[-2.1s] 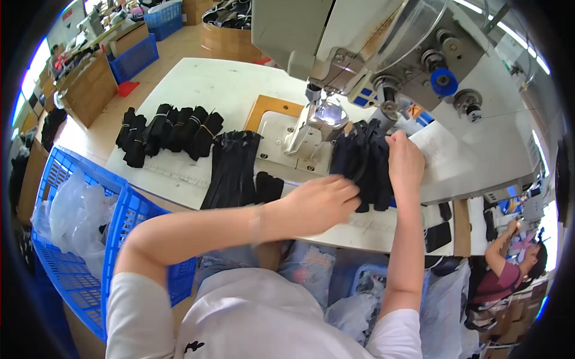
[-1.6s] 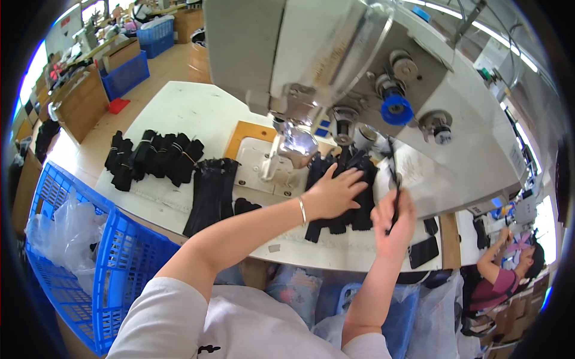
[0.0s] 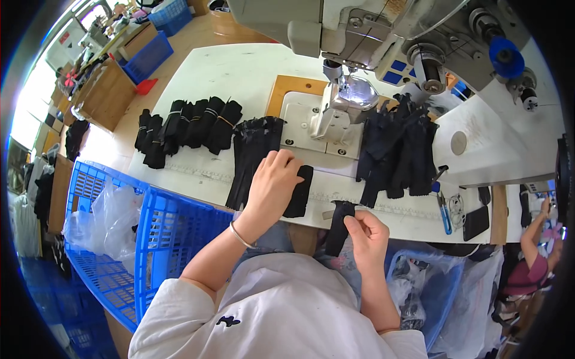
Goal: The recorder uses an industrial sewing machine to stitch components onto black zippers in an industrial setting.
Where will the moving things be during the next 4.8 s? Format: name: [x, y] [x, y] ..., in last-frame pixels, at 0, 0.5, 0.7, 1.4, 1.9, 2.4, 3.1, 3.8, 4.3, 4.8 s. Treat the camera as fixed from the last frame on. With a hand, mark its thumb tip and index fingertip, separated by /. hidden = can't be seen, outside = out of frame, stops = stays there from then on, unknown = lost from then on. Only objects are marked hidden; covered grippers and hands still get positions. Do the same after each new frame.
black zipper: [339, 228] [331, 215] [331, 216] [334, 207] [335, 152] [334, 147] [331, 146] [331, 133] [336, 105] [267, 136]
left hand: [301, 181]/[301, 164] [316, 185]/[319, 176] [320, 194]/[323, 178] [327, 172]/[325, 162] [335, 103]/[333, 97] [335, 89]/[332, 91] [330, 123]/[326, 128] [331, 95]/[327, 102] [323, 57]/[321, 68] [261, 121]/[258, 127]
right hand: [346, 219]/[346, 221] [333, 202]/[335, 198] [332, 201]/[335, 198] [335, 188]/[336, 190] [338, 127]/[342, 134] [341, 112]/[344, 123] [335, 162]/[336, 160] [339, 133]/[339, 140] [351, 150]/[350, 152] [405, 126]/[413, 115]

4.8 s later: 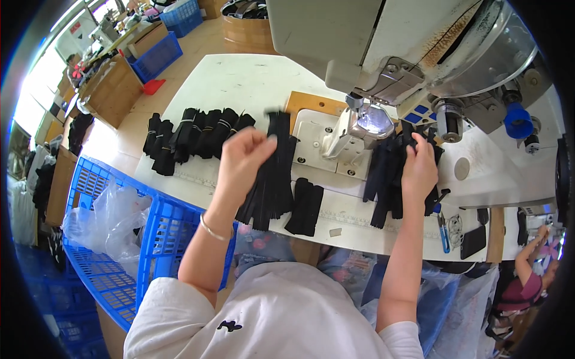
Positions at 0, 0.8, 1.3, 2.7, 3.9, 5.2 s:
black zipper: hidden [345, 215] [327, 257] [345, 239] [343, 180] [342, 170]
left hand: [274, 139]/[270, 145] [277, 174]/[269, 165] [326, 243]/[317, 234] [337, 209]/[335, 201] [349, 117]/[343, 114] [341, 147]/[340, 152]
right hand: [410, 147]/[418, 137] [346, 221]/[350, 224] [331, 257]/[334, 255] [346, 221]/[348, 219] [356, 140]/[355, 145] [344, 183]/[343, 183]

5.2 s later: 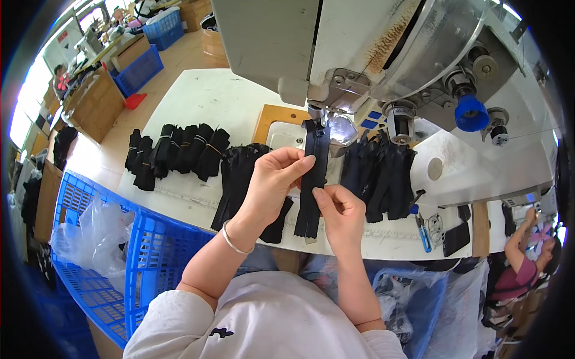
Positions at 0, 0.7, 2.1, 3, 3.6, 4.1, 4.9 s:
black zipper: [313, 179] [316, 139] hidden hidden hidden hidden hidden
black zipper: hidden hidden [395, 192] [319, 258] [314, 254] [314, 255] [310, 202]
left hand: [310, 157]/[309, 162] [308, 106]/[309, 106] [363, 213]/[369, 194] [304, 230]/[302, 212] [310, 218]/[311, 214] [307, 231]/[309, 216] [308, 162]/[305, 154]
right hand: [315, 191]/[314, 191] [315, 165]/[318, 170] [394, 201]/[393, 205] [319, 246]/[320, 245] [319, 237]/[320, 233] [317, 236]/[316, 232] [316, 184]/[320, 189]

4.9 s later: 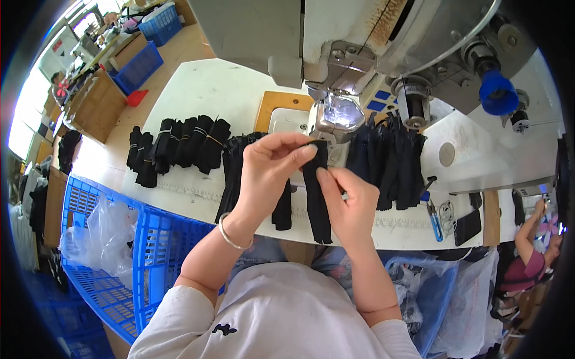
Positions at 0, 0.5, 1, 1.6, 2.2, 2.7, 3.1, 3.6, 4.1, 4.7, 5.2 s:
black zipper: [315, 192] [320, 170] [314, 162] [315, 163] [319, 133] [305, 107] [303, 135] [305, 160] [295, 158] [318, 140] [316, 142]
blue-handled thread snips: [434, 222] [434, 222] [434, 222] [434, 222] [434, 222] [434, 222] [434, 222] [434, 215] [382, 198] [348, 167] [347, 166]
left hand: [311, 150]/[309, 141] [317, 109]/[317, 110] [316, 127]/[311, 119] [313, 144]/[313, 150] [311, 94]/[311, 98] [280, 79]/[279, 95] [274, 130]/[277, 132] [299, 151]/[301, 140] [288, 148]/[291, 140] [317, 101]/[320, 104] [316, 100]/[321, 100]
right hand: [322, 173]/[326, 178] [328, 132]/[326, 144] [317, 169]/[320, 172] [319, 179]/[317, 182] [327, 133]/[325, 144] [402, 164]/[408, 145] [403, 161]/[410, 142] [438, 223]/[443, 217] [389, 203]/[394, 184] [323, 161]/[322, 169] [322, 159]/[320, 168]

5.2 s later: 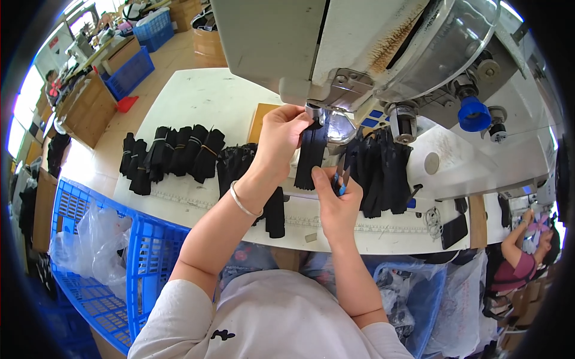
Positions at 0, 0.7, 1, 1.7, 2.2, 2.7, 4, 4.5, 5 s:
black zipper: [311, 153] [317, 139] [293, 127] hidden hidden hidden hidden hidden hidden
black zipper: hidden hidden hidden hidden [381, 175] [341, 224] [318, 243] [318, 238] [311, 207]
blue-handled thread snips: [341, 176] [337, 193] [392, 220] [418, 223] stops
left hand: [311, 114]/[316, 115] [310, 102]/[314, 105] [286, 99]/[291, 102] [241, 172]/[233, 174] [248, 173]/[239, 159] [350, 226]/[341, 223] [308, 211]/[310, 205] [309, 221]/[311, 208] [310, 171]/[311, 162]
right hand: [316, 170]/[314, 178] [318, 185]/[318, 188] [384, 217]/[394, 204] [375, 188]/[382, 177] [390, 164]/[385, 158] [349, 226]/[355, 211] [321, 230]/[320, 226] [320, 227]/[321, 224] [317, 191]/[316, 194]

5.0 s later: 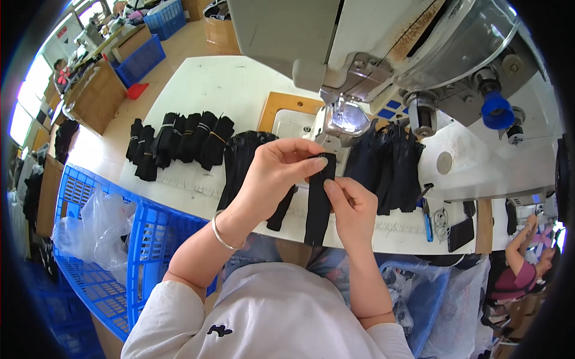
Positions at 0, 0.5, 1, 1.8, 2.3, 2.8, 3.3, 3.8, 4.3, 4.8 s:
black zipper: [319, 199] [321, 169] [320, 165] [322, 164] [320, 159] [326, 136] [308, 116] hidden hidden hidden
black zipper: hidden hidden hidden hidden hidden hidden hidden [414, 156] [457, 178] [328, 231]
left hand: [320, 162]/[321, 153] [325, 110]/[323, 110] [322, 111]/[318, 113] [319, 147]/[315, 152] [321, 135]/[315, 144] [321, 100]/[321, 104] [295, 87]/[294, 92] [247, 167]/[240, 158] [381, 190]/[389, 171] [334, 238]/[325, 237]
right hand: [326, 183]/[324, 187] [335, 132]/[329, 143] [332, 136]/[331, 144] [325, 179]/[325, 178] [325, 169]/[324, 173] [334, 151]/[330, 156] [399, 166]/[406, 154] [417, 153]/[416, 147] [454, 179]/[465, 161] [336, 240]/[340, 238]

